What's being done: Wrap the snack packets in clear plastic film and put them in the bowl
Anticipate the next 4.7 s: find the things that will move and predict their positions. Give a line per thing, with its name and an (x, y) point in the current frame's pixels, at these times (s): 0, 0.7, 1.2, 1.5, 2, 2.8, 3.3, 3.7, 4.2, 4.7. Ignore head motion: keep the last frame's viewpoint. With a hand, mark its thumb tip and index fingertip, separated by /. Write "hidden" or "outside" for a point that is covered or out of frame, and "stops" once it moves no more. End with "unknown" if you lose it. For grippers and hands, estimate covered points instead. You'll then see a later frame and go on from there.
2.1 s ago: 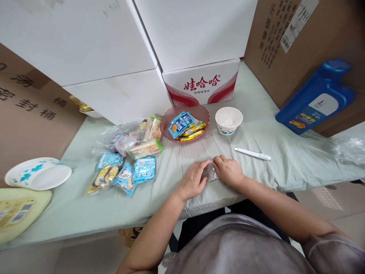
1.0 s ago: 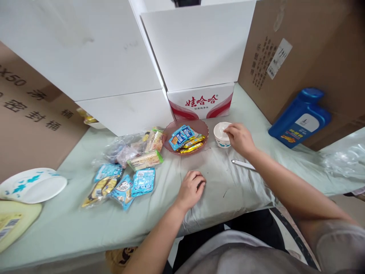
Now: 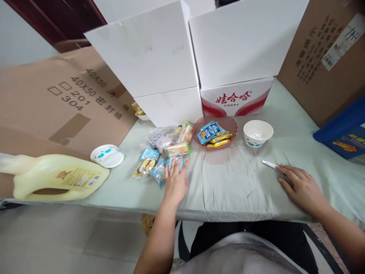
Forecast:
white utility knife: (273, 166) (275, 167) (243, 179) (273, 172) (284, 179) stops
blue snack packet: (176, 164) (226, 178) (227, 177) (231, 177) (231, 179) (228, 178) (228, 178) (228, 178) (232, 175) (229, 178)
clear plastic film sheet: (176, 164) (226, 178) (228, 176) (240, 178) (233, 178) (228, 171) (224, 174) (227, 190) (232, 190) (231, 195)
left hand: (184, 176)/(192, 163) (220, 177)/(215, 168) (218, 179)/(220, 175) (229, 183)/(228, 175) (227, 182)/(228, 178) (210, 181)/(215, 170) (201, 184)/(204, 185) (212, 196)/(214, 198) (228, 183)/(231, 171) (232, 188)/(232, 171)
right hand: (279, 178)/(275, 169) (286, 177)/(276, 170) (259, 188)/(244, 180) (280, 181)/(270, 176) (245, 183)/(237, 180) (240, 175)/(238, 166) (246, 188)/(243, 189) (249, 193)/(243, 192) (241, 174)/(234, 166) (237, 177)/(233, 166)

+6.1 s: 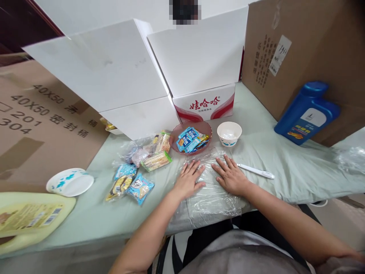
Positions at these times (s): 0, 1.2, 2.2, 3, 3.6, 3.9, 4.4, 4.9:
left hand: (203, 182)/(204, 168) (184, 162)/(183, 163) (179, 161)/(176, 157) (189, 178)/(189, 177) (190, 176)/(186, 178) (182, 171)/(176, 173) (187, 174)/(182, 171) (189, 172)/(180, 171)
right hand: (216, 178)/(212, 165) (219, 191)/(214, 174) stops

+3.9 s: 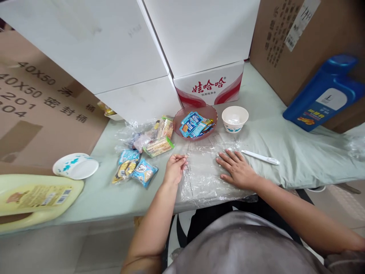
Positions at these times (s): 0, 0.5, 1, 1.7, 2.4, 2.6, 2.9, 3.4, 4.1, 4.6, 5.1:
clear plastic film sheet: (208, 174) (208, 174) (209, 172) (209, 173) (215, 170) (217, 174) (216, 164) (216, 162) (223, 163) (220, 162) (221, 161)
left hand: (185, 156)/(179, 159) (190, 159)/(185, 156) (192, 158)/(184, 157) (190, 197)/(191, 187) (185, 196)/(191, 194) (186, 191)/(190, 190) (186, 165)/(186, 164) (190, 156)/(188, 154) (210, 169)/(213, 158) (213, 173)/(208, 154) (202, 182)/(202, 177)
right hand: (220, 175)/(216, 160) (220, 175)/(216, 160) (220, 175)/(216, 160) (220, 175)/(216, 161) (252, 202)/(239, 191) (255, 192)/(245, 190) (247, 160)/(243, 156) (245, 152)/(245, 151) (239, 154)/(235, 153) (232, 165)/(234, 146) (251, 175)/(245, 170)

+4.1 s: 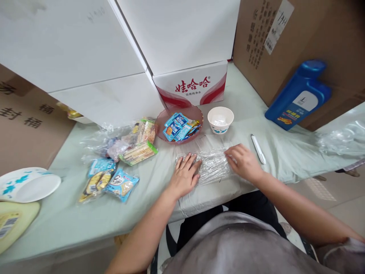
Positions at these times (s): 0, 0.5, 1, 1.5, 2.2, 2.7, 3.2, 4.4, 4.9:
clear plastic film sheet: (212, 166) (209, 165) (209, 164) (207, 161) (207, 159) (211, 161) (214, 168) stops
left hand: (198, 174)/(201, 162) (201, 177)/(196, 157) (190, 188)/(190, 184) (185, 181)/(183, 175) (178, 157)/(179, 157) (203, 166)/(203, 160) (224, 200)/(228, 186) (205, 166)/(206, 169) (211, 173)/(212, 165)
right hand: (227, 157)/(223, 155) (221, 167)/(222, 147) (239, 177)/(233, 172) (240, 159)/(236, 157) (237, 152)/(236, 151) (239, 156)/(239, 157) (226, 168)/(223, 169) (212, 166)/(207, 158) (219, 186)/(213, 184)

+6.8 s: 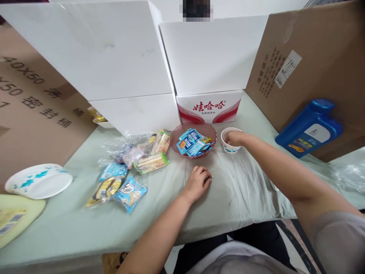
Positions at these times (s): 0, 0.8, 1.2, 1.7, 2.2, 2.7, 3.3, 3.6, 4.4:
white utility knife: hidden (266, 170) (264, 174) (221, 192) (259, 180) (269, 185) stops
green-edged wafer packet: (152, 162) (159, 161) (191, 171) (215, 193) (215, 192) (213, 193) (213, 193) (217, 192) (208, 192)
clear plastic film sheet: (152, 162) (159, 161) (191, 171) (214, 193) (208, 192) (210, 196) (218, 214) (216, 214) (208, 210)
left hand: (210, 179)/(211, 179) (157, 163)/(158, 151) (187, 181)/(188, 171) (201, 192)/(194, 176) (183, 190)/(183, 189) (186, 206)/(190, 208) (209, 221)/(217, 220) (211, 203)/(217, 186) (198, 196)/(211, 182)
right hand: (228, 146)/(225, 145) (262, 180)/(262, 172) (263, 181)/(262, 173) (242, 199)/(231, 192) (266, 187)/(261, 180) (241, 199)/(234, 199) (246, 219)/(235, 220) (232, 197)/(224, 182) (223, 206)/(218, 185)

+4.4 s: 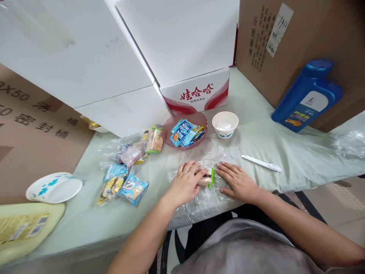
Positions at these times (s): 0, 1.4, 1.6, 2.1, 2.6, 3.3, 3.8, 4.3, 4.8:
green-edged wafer packet: (205, 178) (188, 131) (189, 133) stops
clear plastic film sheet: (205, 194) (200, 184) (200, 182) (206, 179) (208, 182) (207, 175) stops
left hand: (196, 184)/(206, 169) (183, 138)/(182, 128) (185, 141)/(184, 134) (185, 217)/(187, 202) (178, 207)/(180, 209) (177, 171)/(171, 165) (204, 190)/(200, 171) (186, 207)/(190, 201) (178, 185)/(180, 184)
right hand: (221, 189)/(215, 171) (221, 188)/(216, 172) (221, 187)/(216, 172) (230, 189)/(226, 168) (245, 197)/(242, 199) (235, 165)/(232, 156) (218, 181)/(216, 161) (243, 190)/(236, 185) (240, 171)/(237, 171)

